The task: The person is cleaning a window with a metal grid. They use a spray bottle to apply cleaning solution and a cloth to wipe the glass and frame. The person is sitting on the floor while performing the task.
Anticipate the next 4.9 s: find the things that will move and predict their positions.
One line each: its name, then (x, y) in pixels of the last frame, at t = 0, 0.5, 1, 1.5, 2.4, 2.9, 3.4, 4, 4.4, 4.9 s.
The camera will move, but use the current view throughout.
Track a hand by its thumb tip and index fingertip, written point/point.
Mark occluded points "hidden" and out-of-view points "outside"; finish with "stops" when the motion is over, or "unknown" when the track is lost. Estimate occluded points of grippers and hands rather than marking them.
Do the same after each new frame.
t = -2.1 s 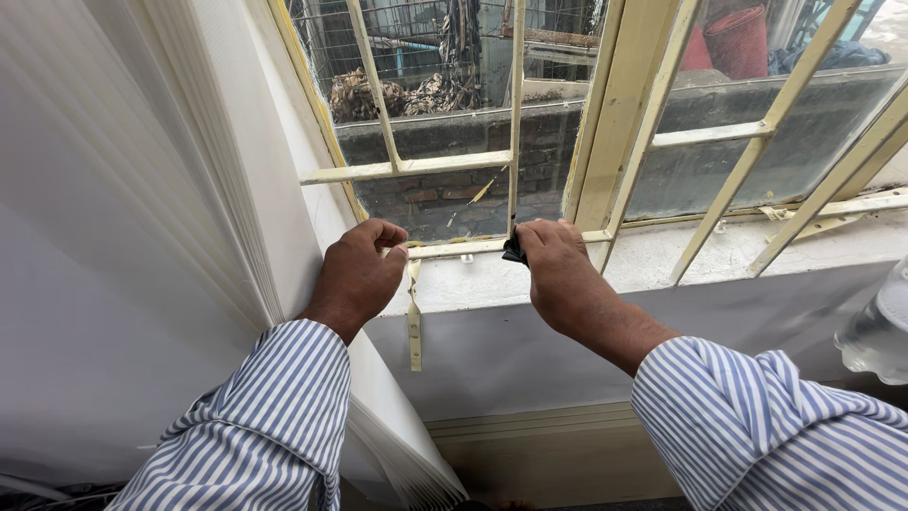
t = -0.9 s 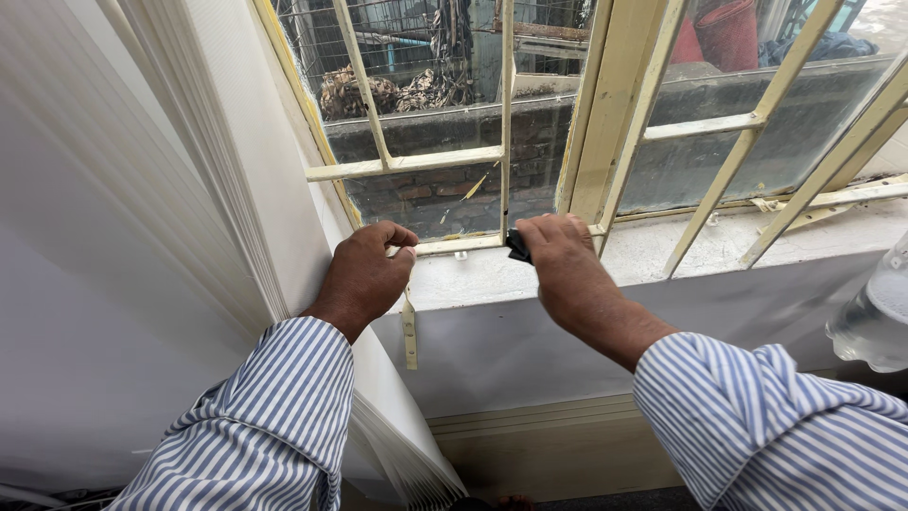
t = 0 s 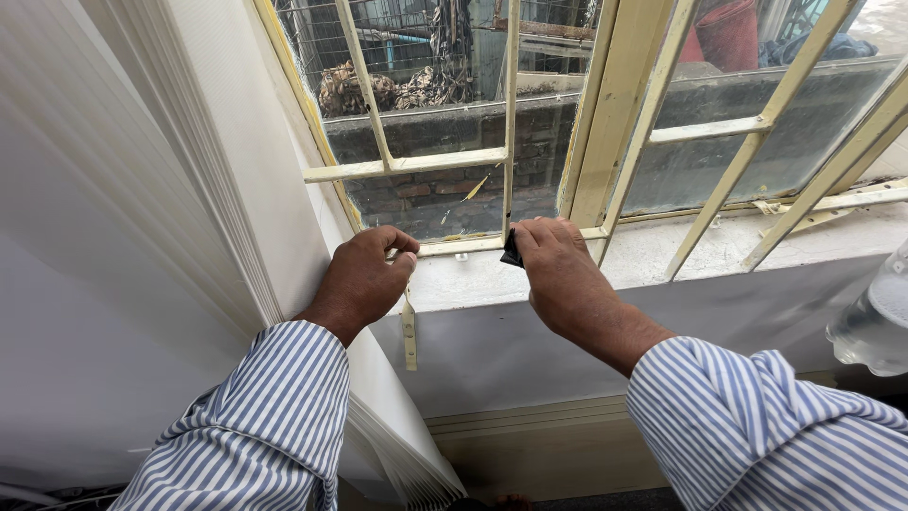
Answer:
black cloth: (512, 250) (528, 247) (542, 247) (527, 248) (527, 258) (524, 258) (517, 252) (518, 253) (521, 254) (529, 257)
right hand: (538, 260)/(513, 229) (554, 256)/(528, 236) (572, 253)/(540, 231) (560, 254)/(524, 230) (568, 264)/(522, 229) (566, 269)/(521, 230) (555, 260)/(514, 224) (552, 260)/(515, 226) (553, 260)/(519, 228) (558, 262)/(528, 228)

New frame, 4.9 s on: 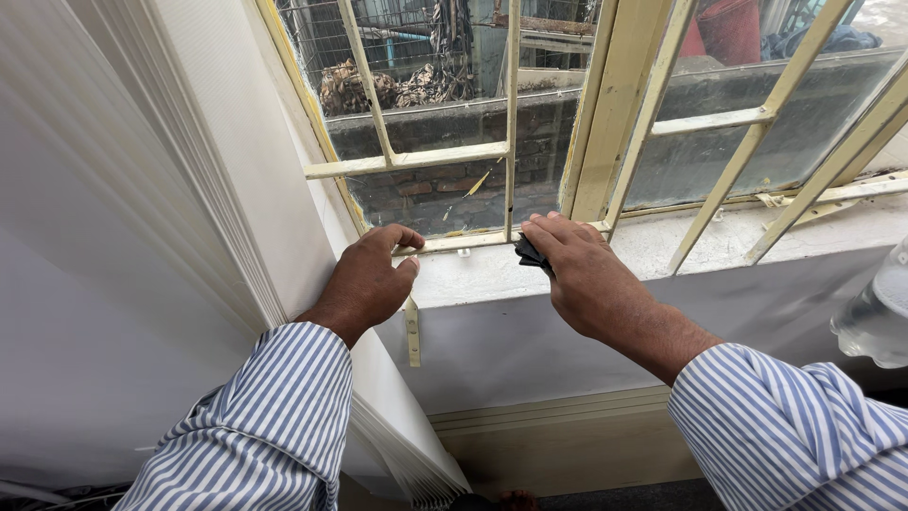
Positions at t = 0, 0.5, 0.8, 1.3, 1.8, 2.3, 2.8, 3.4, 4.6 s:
black cloth: (532, 254) (530, 255) (566, 289) (544, 251) (536, 261) (470, 278) (468, 272) (418, 278) (640, 244)
left hand: (416, 265)/(416, 247) (416, 267)/(415, 248) (413, 269)/(413, 249) (410, 271)/(412, 252) (399, 278)/(411, 250) (397, 272)/(410, 254) (385, 268)/(397, 256) (380, 272)/(391, 260) (397, 271)/(390, 251)
right hand: (561, 258)/(530, 225) (556, 262)/(528, 225) (564, 288)/(557, 258) (570, 238)/(562, 249) (555, 243)/(546, 249) (489, 258)/(479, 262) (486, 253)/(479, 252) (435, 259)/(432, 262) (660, 225)/(660, 214)

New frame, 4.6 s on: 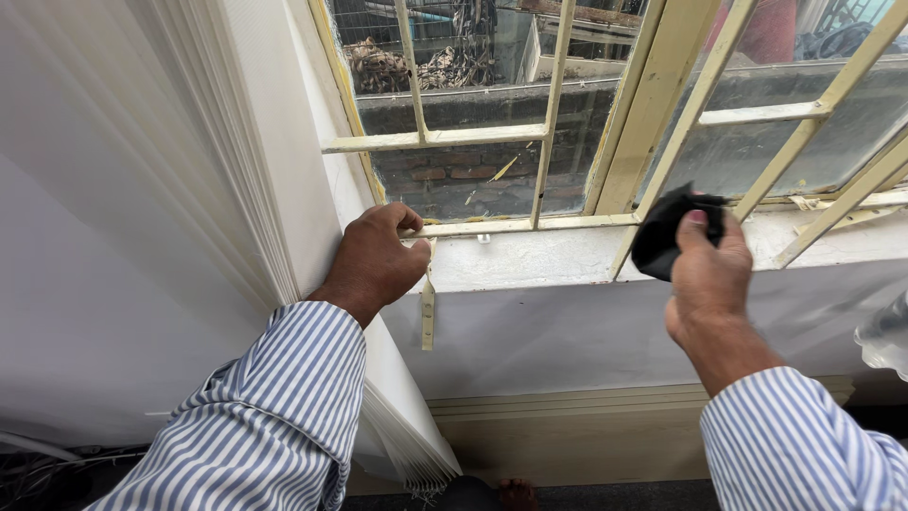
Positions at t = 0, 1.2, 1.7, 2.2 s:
black cloth: (670, 233) (621, 254) (623, 254) (628, 241)
right hand: (694, 213)/(693, 203) (645, 227)/(635, 229) (643, 223)/(632, 223) (640, 226)/(638, 219)

